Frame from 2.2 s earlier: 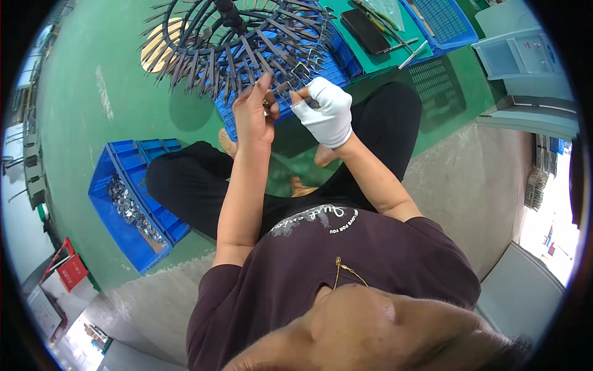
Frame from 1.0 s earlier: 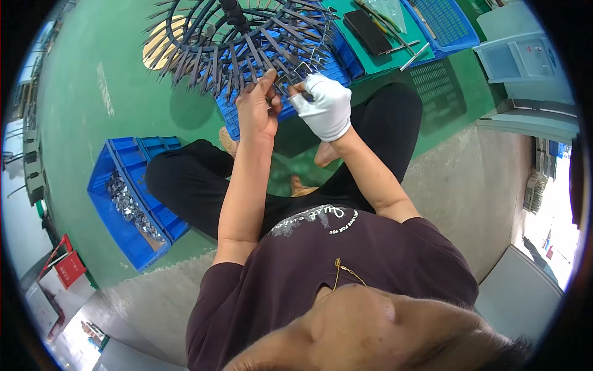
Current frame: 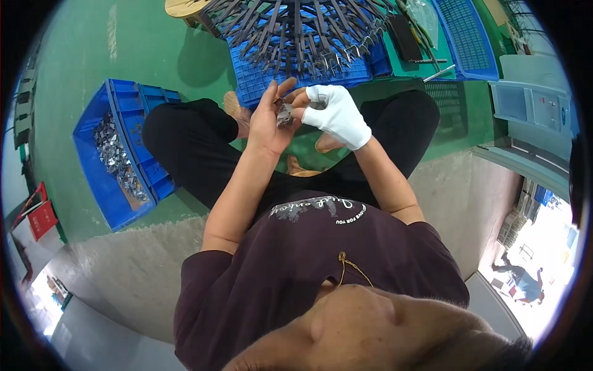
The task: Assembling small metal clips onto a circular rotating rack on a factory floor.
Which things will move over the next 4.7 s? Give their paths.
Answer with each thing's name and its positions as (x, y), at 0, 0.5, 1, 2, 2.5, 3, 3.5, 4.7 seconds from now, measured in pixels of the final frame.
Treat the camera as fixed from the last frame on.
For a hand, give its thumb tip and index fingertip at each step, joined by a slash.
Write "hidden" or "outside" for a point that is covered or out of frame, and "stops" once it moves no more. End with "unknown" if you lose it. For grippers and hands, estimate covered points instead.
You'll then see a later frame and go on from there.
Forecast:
first handful of metal clips: (284, 114) (285, 115) (264, 109) hidden hidden hidden hidden hidden
small metal clip: hidden (304, 103) (287, 96) (303, 67) stops
left hand: (268, 83)/(292, 83) (277, 86)/(294, 93) (279, 97)/(274, 87) (293, 45)/(288, 56) (299, 48)/(290, 56) (300, 48)/(295, 54) unknown
right hand: (296, 113)/(297, 112) (313, 101)/(314, 105) (305, 105)/(305, 109) (314, 70)/(321, 75) (316, 67)/(322, 72) stops

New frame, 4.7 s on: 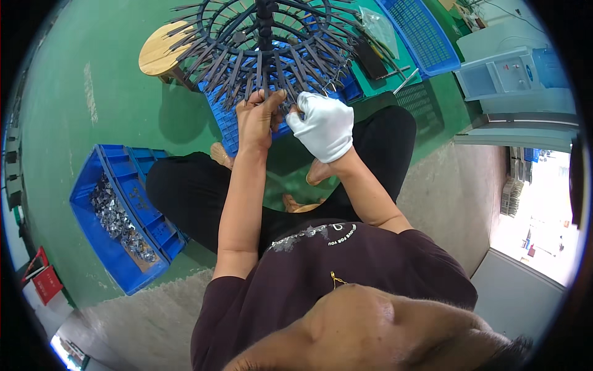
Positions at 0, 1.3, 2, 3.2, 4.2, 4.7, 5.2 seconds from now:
first handful of metal clips: hidden hidden (282, 149) (334, 143) hidden hidden hidden
small metal clip: hidden hidden hidden (351, 129) (342, 12) stops
left hand: (281, 91)/(273, 102) (282, 91)/(276, 99) (263, 135)/(276, 130) (341, 123)/(342, 120) (330, 9)/(319, 13) stops

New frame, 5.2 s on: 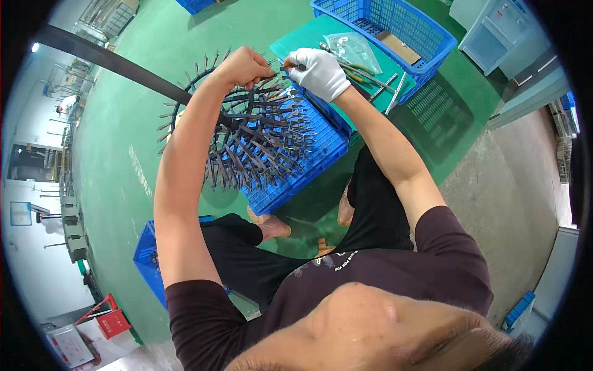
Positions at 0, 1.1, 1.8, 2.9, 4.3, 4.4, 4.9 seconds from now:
left hand: (271, 75)/(264, 81) (281, 65)/(285, 77) (274, 84)/(267, 88) (277, 87)/(272, 92) (284, 86)/(288, 93) (291, 96)/(290, 87) (283, 100)/(285, 95)
right hand: (292, 70)/(288, 67) (290, 83)/(290, 76) (306, 81)/(304, 79) (294, 81)/(296, 78) (297, 111)/(294, 107) (301, 98)/(299, 97) (301, 97)/(300, 95)

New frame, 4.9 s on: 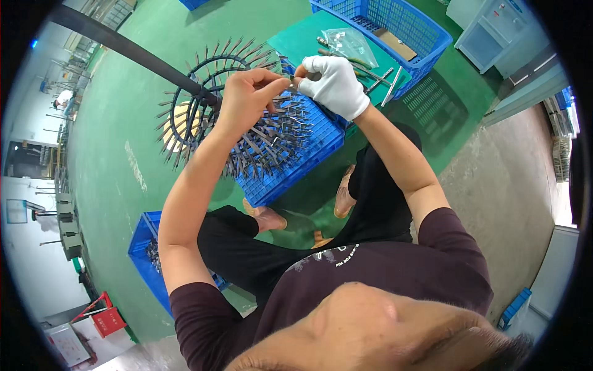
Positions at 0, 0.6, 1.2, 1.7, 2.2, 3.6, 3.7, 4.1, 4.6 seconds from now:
left hand: (282, 87)/(284, 83) (273, 90)/(271, 95) (275, 92)/(274, 95) (270, 85)/(275, 89) (241, 134)/(254, 115) (274, 103)/(271, 107) (275, 102)/(271, 106) (239, 111)/(234, 97) (180, 253)/(177, 254)
right hand: (300, 85)/(299, 83) (301, 89)/(300, 86) (298, 87)/(298, 84) (298, 89)/(300, 88) (283, 159)/(288, 158) (295, 108)/(298, 105) (295, 107)/(300, 105) (308, 103)/(308, 96) (320, 155)/(319, 155)

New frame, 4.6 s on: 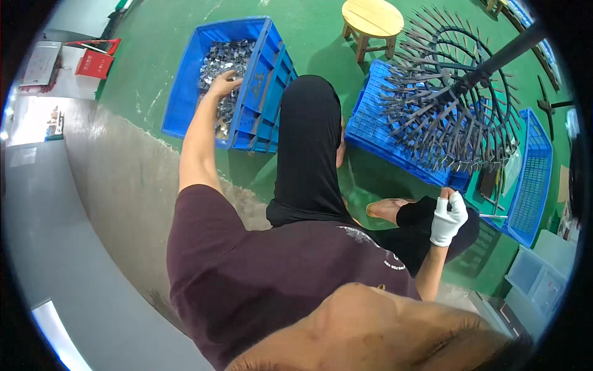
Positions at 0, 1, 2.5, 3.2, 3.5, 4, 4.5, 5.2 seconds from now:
second handful of metal clips: hidden (208, 100) (410, 185) (414, 195) (415, 196) (441, 169) hidden hidden
small metal clip: hidden hidden hidden (441, 193) (444, 197) (459, 186) (469, 166) (467, 158)
left hand: (237, 79)/(232, 76) (202, 90)/(208, 86) (417, 162)/(421, 171) (430, 178)/(434, 179) (433, 185)/(435, 184) (450, 182)/(445, 181) (482, 130)/(480, 115) (475, 134)/(479, 121)
right hand: (446, 193)/(446, 192) (438, 182)/(437, 181) (427, 200)/(437, 191) (439, 195)/(448, 193) (446, 197)/(453, 196) (461, 199)/(466, 196) (465, 173)/(467, 172) (466, 164)/(468, 163)

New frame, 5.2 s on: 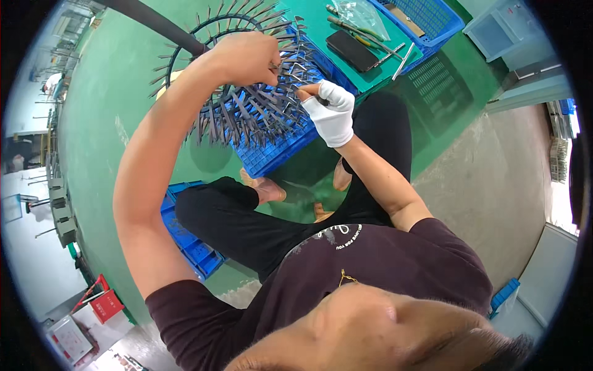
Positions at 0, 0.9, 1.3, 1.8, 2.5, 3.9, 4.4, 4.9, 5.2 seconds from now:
second handful of metal clips: hidden hidden hidden hidden (257, 203) (260, 82) (267, 80) (269, 79) (243, 65)
small metal clip: hidden hidden hidden hidden (265, 166) (282, 109) (281, 106) (277, 107) (275, 108)
left hand: (265, 80)/(252, 71) (272, 82)/(262, 73) (273, 82)/(265, 73) (269, 89)/(253, 87) (280, 180)/(282, 181) (260, 96)/(258, 92) (261, 96)/(259, 92) (262, 96)/(260, 91) (259, 85)/(260, 87)
right hand: (300, 96)/(300, 94) (299, 94)/(302, 93) (305, 93)/(309, 93) (310, 96)/(310, 92) (299, 176)/(275, 169) (294, 111)/(295, 110) (292, 109)/(293, 110) (290, 106)/(297, 111) (293, 111)/(295, 111)

